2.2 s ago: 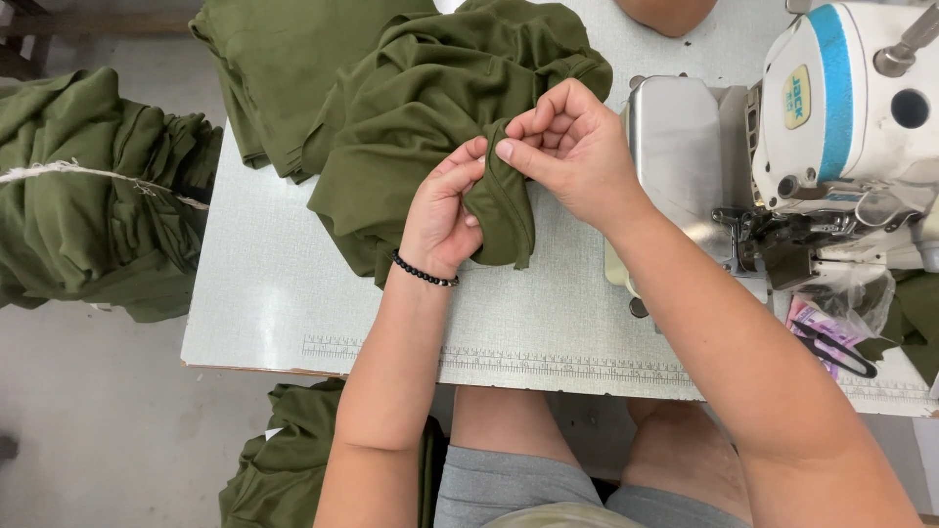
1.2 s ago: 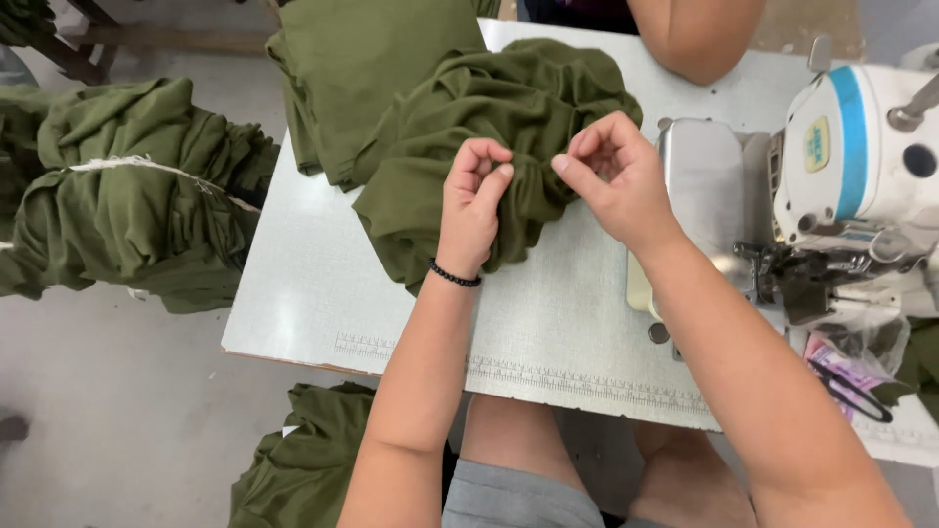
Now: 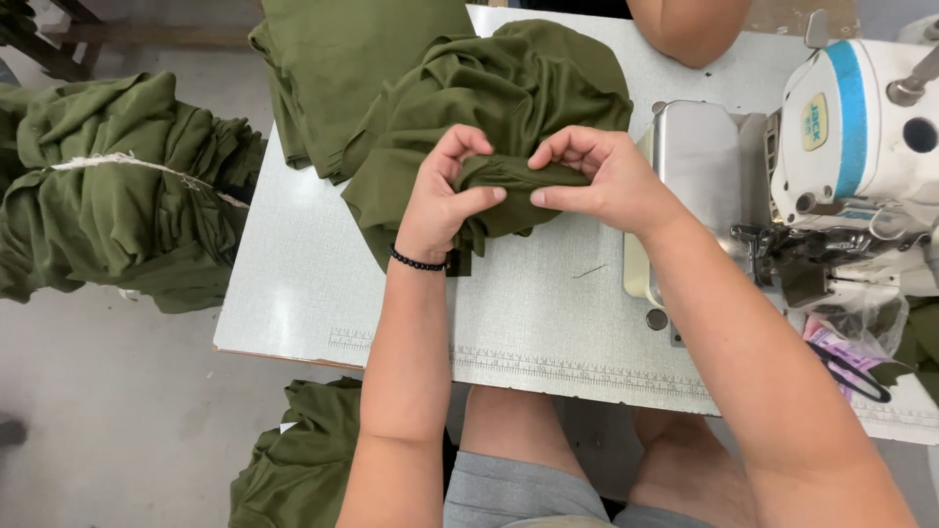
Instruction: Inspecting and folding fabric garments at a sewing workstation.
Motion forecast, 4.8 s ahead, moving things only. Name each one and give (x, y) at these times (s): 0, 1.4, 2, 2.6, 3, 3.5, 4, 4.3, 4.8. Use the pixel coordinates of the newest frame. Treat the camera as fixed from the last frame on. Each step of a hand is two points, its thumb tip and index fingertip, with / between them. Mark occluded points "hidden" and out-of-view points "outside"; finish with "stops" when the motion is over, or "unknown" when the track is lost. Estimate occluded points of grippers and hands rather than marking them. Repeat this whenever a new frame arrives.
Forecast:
left hand: (500, 190)/(481, 149) (499, 210)/(511, 159) (508, 191)/(503, 159) (455, 161)/(458, 139) (469, 164)/(489, 120) (460, 161)/(475, 121) (473, 165)/(486, 126) (480, 156)/(483, 141) (418, 137)/(419, 135)
right hand: (533, 199)/(535, 165) (545, 178)/(537, 169) (535, 188)/(538, 164) (540, 178)/(541, 153) (539, 177)/(551, 152) (533, 191)/(532, 165) (533, 192)/(532, 160) (536, 173)/(532, 158) (538, 173)/(538, 149)

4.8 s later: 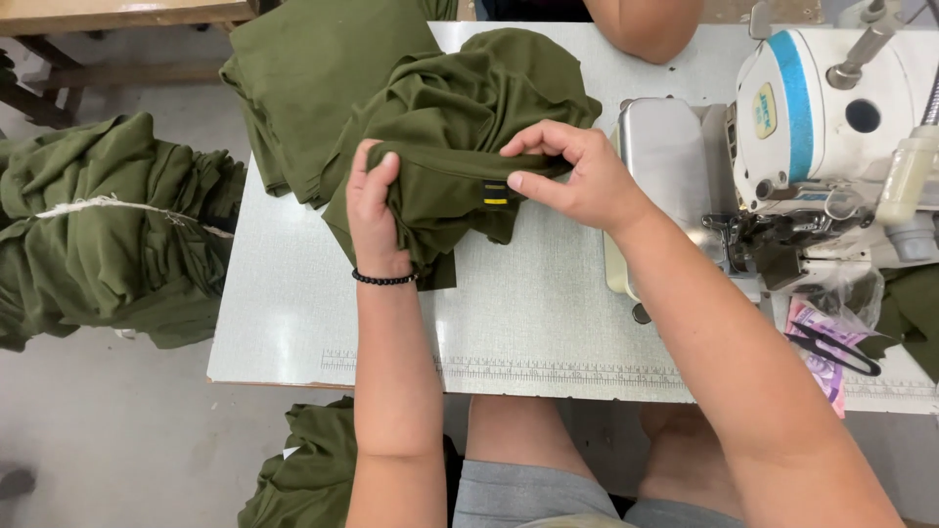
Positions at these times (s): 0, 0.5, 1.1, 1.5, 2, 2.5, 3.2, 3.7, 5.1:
left hand: (389, 154)/(390, 152) (347, 167)/(328, 173) (463, 195)/(464, 204) (454, 192)/(458, 198) (486, 189)/(478, 178) (486, 195)/(491, 182) (493, 190)/(501, 180) (519, 182)/(514, 192) (511, 187)/(456, 113)
right hand: (509, 179)/(507, 156) (500, 207)/(522, 194) (491, 204)/(501, 190) (511, 170)/(518, 186) (522, 170)/(520, 154) (528, 175)/(523, 161) (514, 168)/(510, 163) (518, 169)/(511, 168) (525, 148)/(549, 122)

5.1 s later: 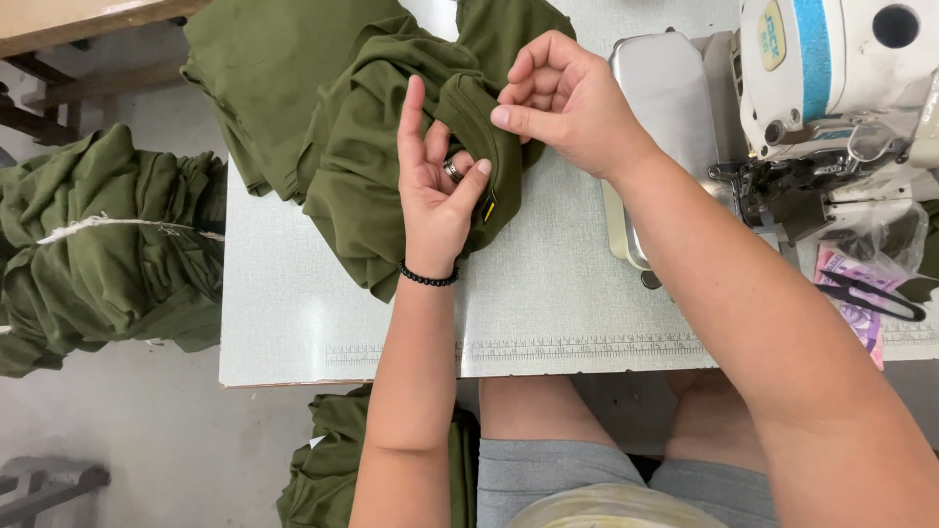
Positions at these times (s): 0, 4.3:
olive green T-shirt: (418, 139) (341, 440)
left hand: (486, 161)/(414, 85) (435, 294)/(395, 179)
right hand: (494, 115)/(517, 82) (605, 128)/(603, 76)

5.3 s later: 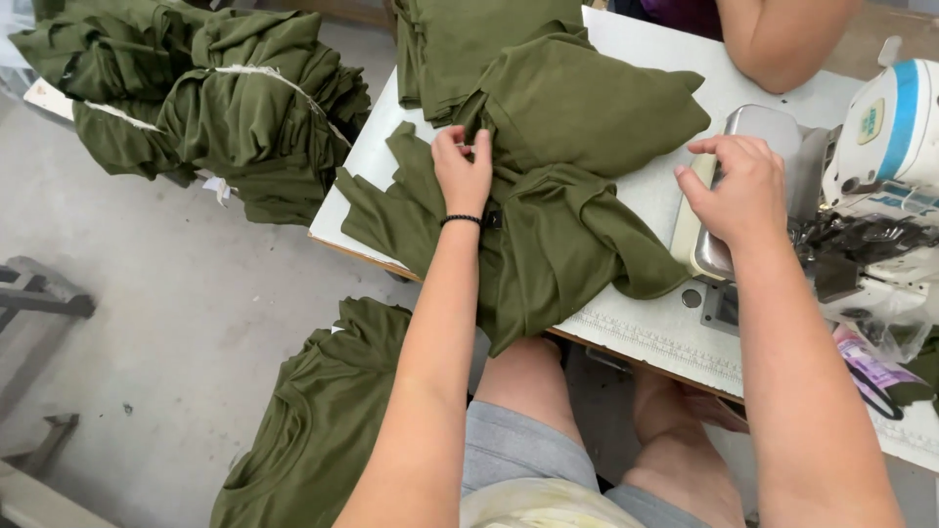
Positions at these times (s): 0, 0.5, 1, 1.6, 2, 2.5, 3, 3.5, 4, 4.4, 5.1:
olive green T-shirt: (536, 213) (546, 201) (550, 195) (556, 198) (570, 185) (570, 179) (563, 185) stops
left hand: (494, 136)/(473, 132) (584, 72)/(583, 72) (584, 92)/(574, 76) (576, 130)/(591, 108) (597, 107)/(608, 71) (588, 81)/(591, 82) (578, 86)/(584, 86) (586, 74)/(597, 78) (588, 104)/(596, 86) (587, 99)/(598, 78) (598, 105)/(600, 94)
right hand: (684, 170)/(693, 151) (648, 124)/(664, 96) (654, 80)/(665, 63) (586, 128)/(621, 99) (636, 100)/(634, 94) (638, 66)/(639, 39) (616, 93)/(611, 72) (629, 70)/(609, 81) (629, 77)/(625, 60) (617, 102)/(613, 82) (614, 90)/(613, 84)

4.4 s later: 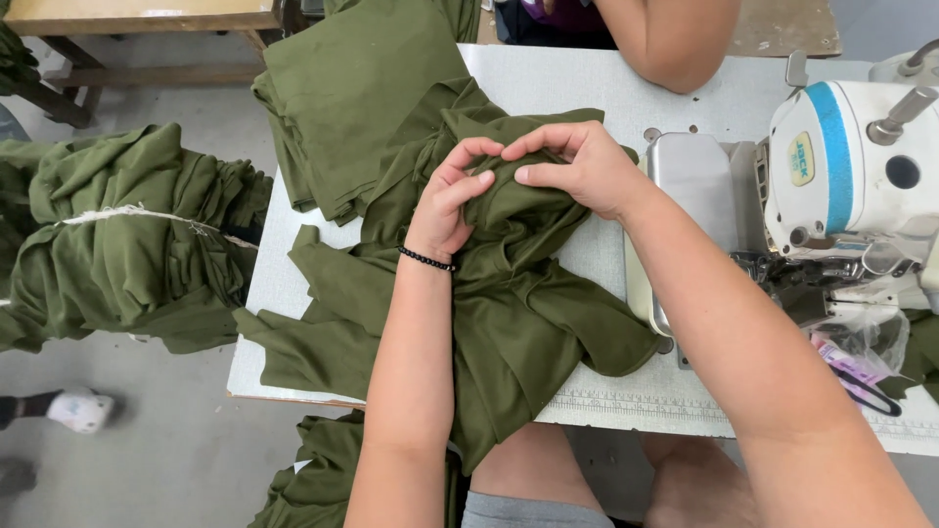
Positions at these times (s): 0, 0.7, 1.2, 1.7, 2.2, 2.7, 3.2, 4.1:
left hand: (490, 176)/(495, 148) (504, 182)/(503, 167) (493, 195)/(495, 167) (498, 176)/(497, 147) (511, 170)/(503, 142) (508, 169)/(505, 155) stops
right hand: (522, 179)/(512, 157) (516, 164)/(513, 156) (523, 168)/(512, 158) (523, 158)/(518, 145) (533, 166)/(523, 150) (532, 163)/(521, 153) (526, 166)/(521, 155) (523, 168)/(523, 149)

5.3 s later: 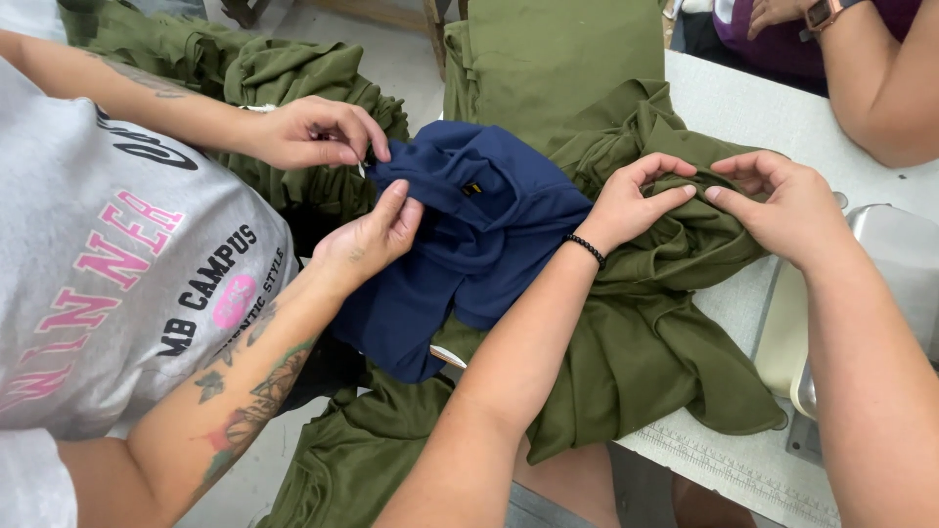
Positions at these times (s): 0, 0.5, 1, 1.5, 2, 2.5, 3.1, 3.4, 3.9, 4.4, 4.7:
olive green T-shirt: (631, 296) (626, 296) (645, 284) (654, 257) (659, 257) (649, 285) (660, 298) (656, 292) stops
left hand: (692, 191)/(693, 174) (690, 188)/(692, 169) (685, 178)/(687, 163) (686, 174)/(686, 161) (678, 173)/(680, 163) (661, 159)/(672, 140) (671, 221)/(694, 173) (687, 194)/(692, 186) (693, 205)/(703, 180) (716, 214)/(714, 204) (703, 205)/(705, 211)
right hand: (710, 194)/(713, 174) (710, 195)/(716, 170) (509, 253)/(494, 243) (488, 231)/(472, 231) (462, 208)/(469, 209) (616, 152)/(605, 140) (762, 185)/(762, 165) (737, 204)/(749, 169) (733, 198)/(731, 186) (738, 196)/(736, 175) (736, 195)/(734, 177)

